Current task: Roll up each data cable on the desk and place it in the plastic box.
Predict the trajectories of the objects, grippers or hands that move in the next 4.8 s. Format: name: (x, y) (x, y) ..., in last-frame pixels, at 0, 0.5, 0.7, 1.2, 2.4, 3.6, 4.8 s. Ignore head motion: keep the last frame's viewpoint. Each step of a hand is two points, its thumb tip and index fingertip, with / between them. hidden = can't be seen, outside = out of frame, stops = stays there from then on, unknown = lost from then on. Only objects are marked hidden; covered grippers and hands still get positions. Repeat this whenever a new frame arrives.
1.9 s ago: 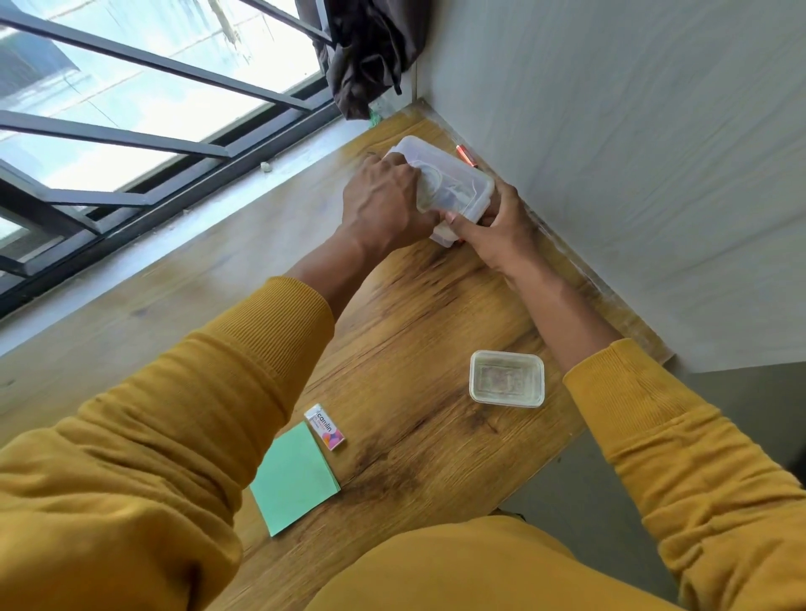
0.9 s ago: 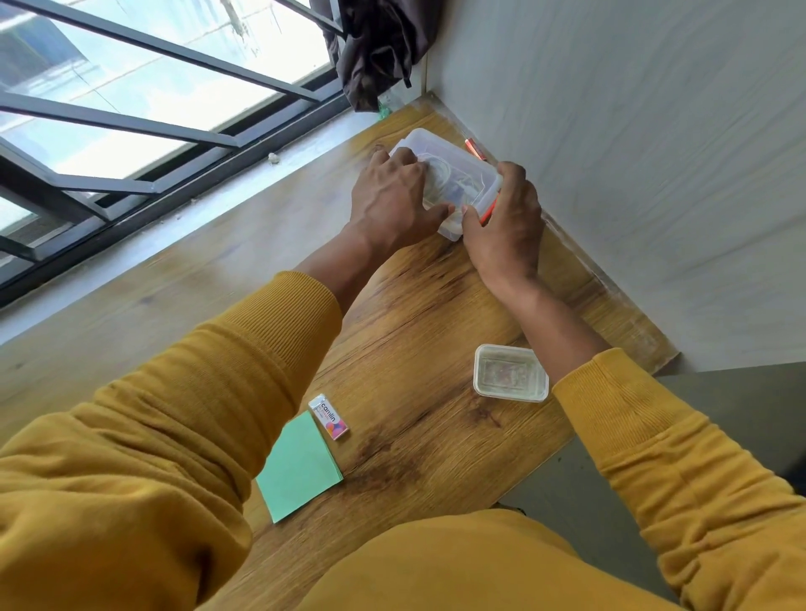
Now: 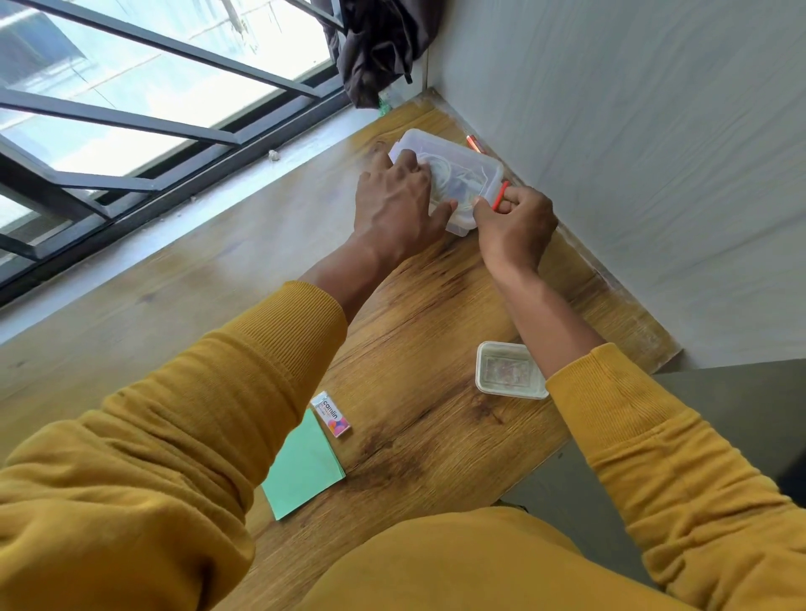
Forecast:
clear plastic box with orange latches: (448, 179) (442, 192) stops
left hand: (455, 194)/(418, 173) (444, 206)/(420, 189) (423, 205)/(421, 186) (385, 210)/(373, 191) (388, 211)/(390, 206) (361, 203)/(371, 211) (390, 211)/(381, 192)
right hand: (475, 200)/(484, 212) (498, 198)/(498, 203) (499, 195)/(497, 202) (462, 196)/(464, 175) (406, 207)/(403, 170) (413, 207)/(403, 172) (428, 204)/(424, 175)

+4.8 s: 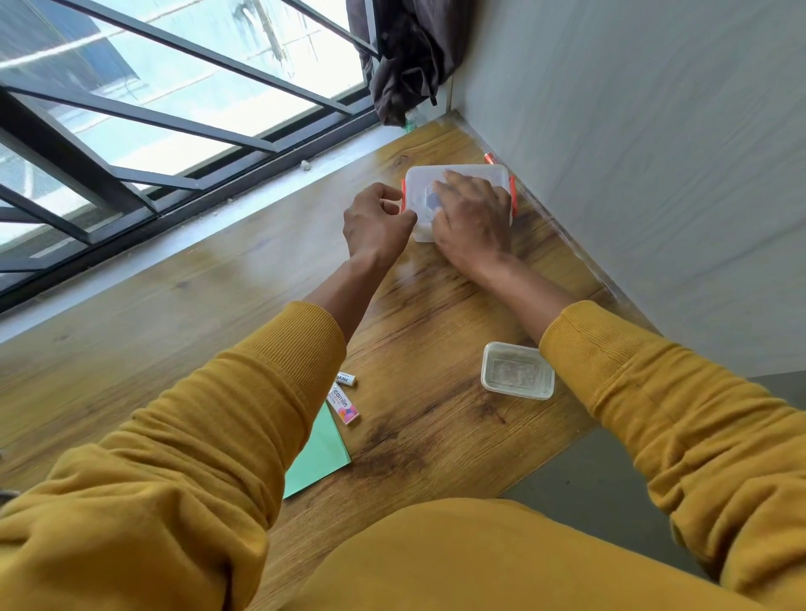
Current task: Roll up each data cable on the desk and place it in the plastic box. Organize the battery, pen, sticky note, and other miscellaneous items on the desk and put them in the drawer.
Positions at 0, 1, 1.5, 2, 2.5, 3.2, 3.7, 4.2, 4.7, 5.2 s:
red battery: (489, 159) (489, 159) (491, 161) (488, 159) (450, 137) (298, 334) (248, 395) (230, 429) (138, 478) (11, 568)
white battery: (345, 378) (345, 378) (345, 378) (345, 378) (345, 378) (345, 378) (331, 376) (246, 405) (144, 490) (11, 582)
left hand: (410, 216)/(402, 199) (403, 207)/(393, 184) (384, 193)/(381, 178) (377, 198)/(385, 192) (351, 213)/(376, 212) (285, 311)/(319, 297) (217, 382)/(256, 361) (196, 413)/(233, 395) (99, 474)/(142, 449) outside/(2, 534)
right hand: (445, 211)/(443, 186) (489, 207)/(513, 202) (515, 172)/(503, 165) (508, 168)/(505, 162) (460, 145)/(466, 144) (312, 333)/(312, 329) (346, 386)/(348, 381) (259, 419)/(265, 411) (120, 502)/(131, 501) outside

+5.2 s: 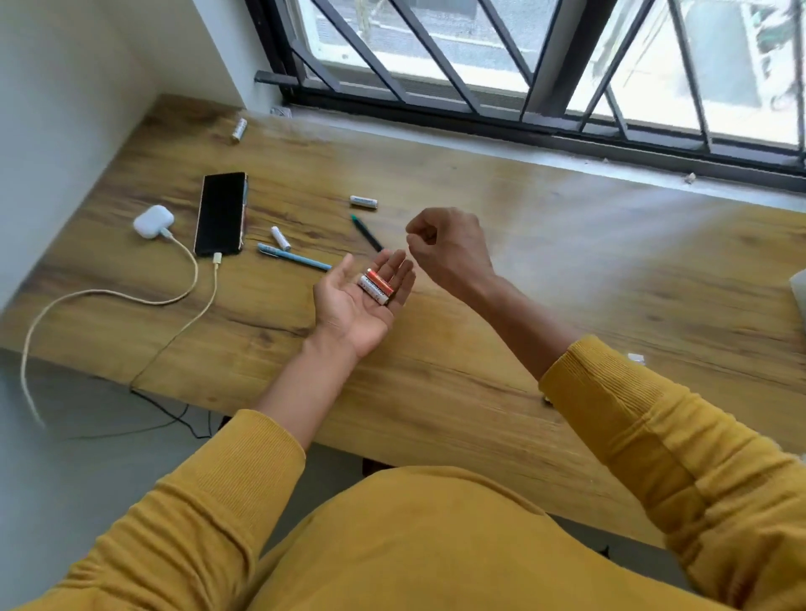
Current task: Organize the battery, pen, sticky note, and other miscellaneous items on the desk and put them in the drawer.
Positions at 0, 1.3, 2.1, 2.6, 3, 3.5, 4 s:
red battery: (379, 282) (299, 244) (242, 265) (226, 265) (234, 249) (208, 223) (199, 208)
white battery: (373, 290) (295, 254) (240, 275) (223, 275) (232, 260) (207, 233) (197, 219)
white battery: (363, 202) (302, 198) (248, 255) (232, 257) (237, 241) (214, 215) (205, 202)
white battery: (280, 237) (280, 237) (280, 237) (271, 219) (227, 222) (214, 205) (205, 192)
left hand: (359, 256)/(393, 258) (263, 221)/(308, 223) (207, 245)/(255, 240) (188, 247)/(236, 241) (189, 234)/(240, 231) (168, 204)/(218, 200) (160, 192)/(209, 191)
right hand: (415, 233)/(409, 232) (303, 204)/(306, 201) (283, 220)/(283, 226) (272, 223)/(272, 219) (223, 217)/(230, 214) (239, 160)/(221, 145) (253, 133)/(230, 129)

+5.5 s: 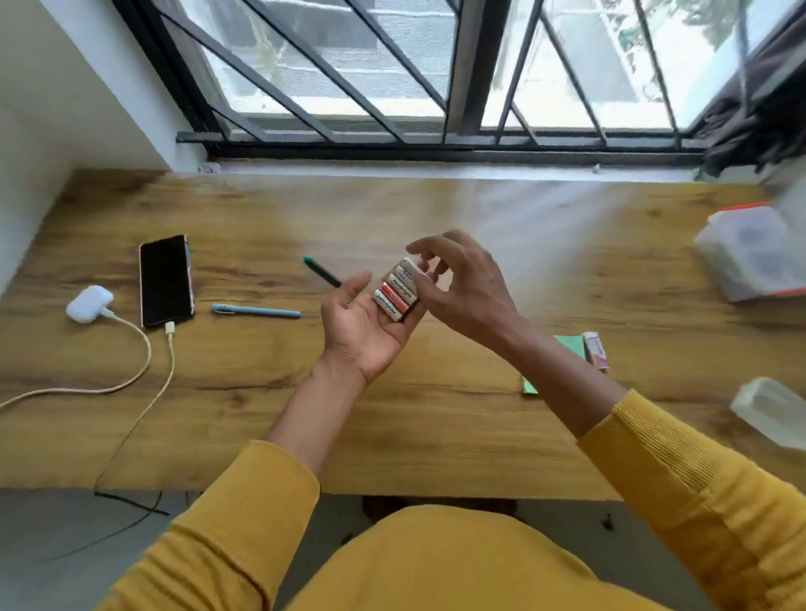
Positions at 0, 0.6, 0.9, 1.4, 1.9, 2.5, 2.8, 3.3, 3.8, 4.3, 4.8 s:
small clear plastic tub: (773, 412) (773, 412) (773, 412) (773, 412) (773, 412) (773, 412) (773, 412) (753, 403) (753, 401) (755, 403) (701, 401)
red battery: (394, 297) (585, 324) (667, 354) (759, 385) (776, 400) outside (793, 409) (769, 401) (748, 393) (745, 394) (686, 398)
white battery: (387, 306) (580, 326) (663, 354) (757, 382) (777, 393) outside (791, 403) hidden hidden hidden hidden
white battery: (402, 290) (604, 322) (690, 354) (784, 393) (798, 409) outside hidden hidden hidden hidden hidden
white battery: (407, 280) (620, 318) (706, 351) (799, 399) outside outside hidden hidden hidden hidden hidden
white battery: (413, 270) (636, 315) (726, 352) outside outside hidden hidden hidden hidden hidden hidden
left hand: (377, 275)/(414, 270) (611, 310)/(627, 316) (702, 356)/(707, 353) outside/(796, 401) outside/(803, 413) outside outside/(766, 395) outside/(780, 376) (752, 403)/(754, 367) (745, 419)/(766, 368) (695, 417)/(704, 369)
right hand: (414, 269)/(410, 252) (627, 341)/(617, 294) (715, 377)/(719, 327) (801, 427)/outside outside (803, 439)/outside (791, 433)/(800, 394) (779, 422)/(782, 389) (766, 429)/(765, 397) (778, 441)/outside (735, 431)/(738, 377)

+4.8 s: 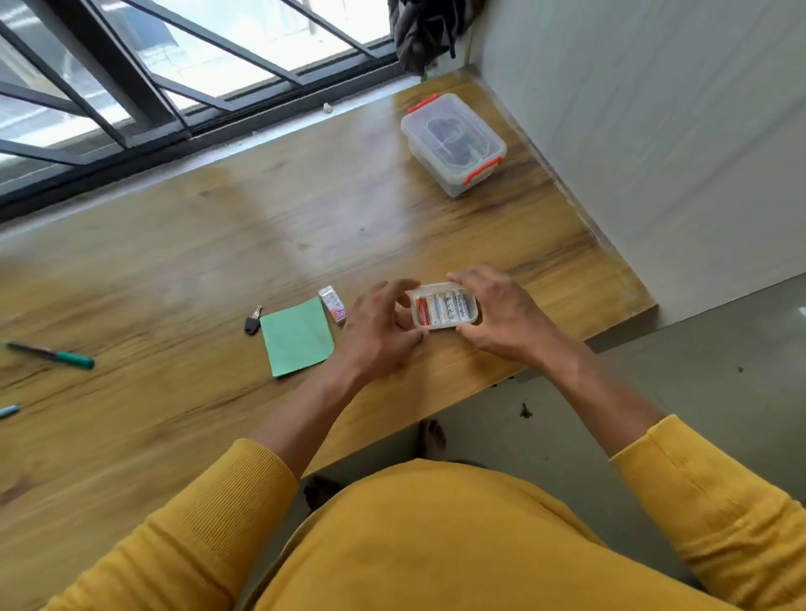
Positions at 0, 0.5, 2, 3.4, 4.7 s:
small clear plastic tub: (443, 306) (385, 350) (317, 401) stops
red battery: (423, 311) (368, 360) (297, 405) stops
wooden drawer: hidden hidden (398, 436) (414, 413) (447, 486)
left hand: (422, 329)/(418, 281) (375, 379)/(354, 331) (316, 492)/(353, 474) (342, 485)/(377, 441) (410, 606)/(433, 575)
right hand: (461, 325)/(452, 273) (407, 362)/(383, 311) (426, 438)/(410, 448) (475, 404)/(440, 409) (533, 527)/(496, 529)

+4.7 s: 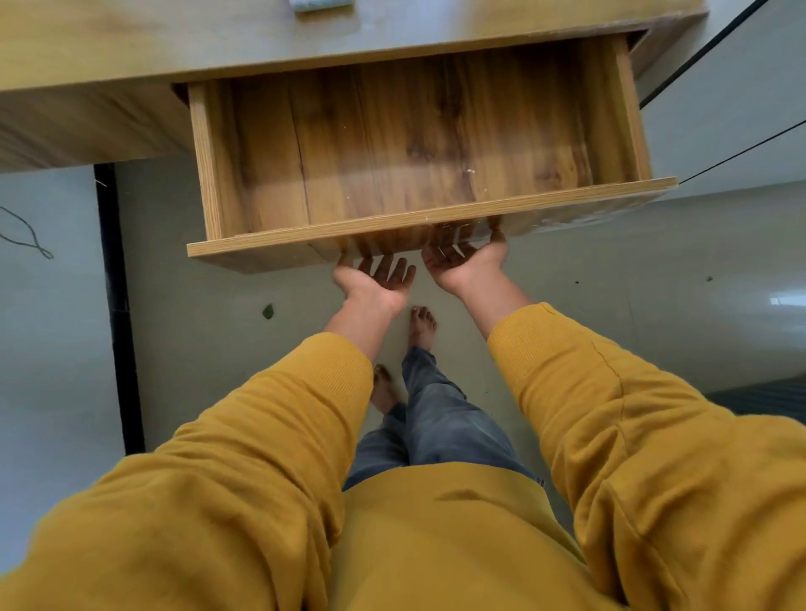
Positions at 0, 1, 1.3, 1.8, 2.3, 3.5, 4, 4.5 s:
wooden drawer: (422, 157) (423, 161) (426, 167) (435, 193) (436, 214) (436, 231) (431, 237) (431, 237)
left hand: (357, 248)/(384, 244) (420, 214)/(401, 238) (423, 233)/(399, 249) (432, 288)/(408, 289) (437, 327)/(412, 322) (438, 350)/(424, 349) (382, 231)/(381, 235) (269, 6)/(273, 7)
right hand: (490, 220)/(453, 227) (438, 217)/(448, 228) (440, 234)/(447, 236) (444, 289)/(456, 290) (449, 331)/(459, 319) (456, 361)/(460, 346) (418, 240)/(420, 239) outside

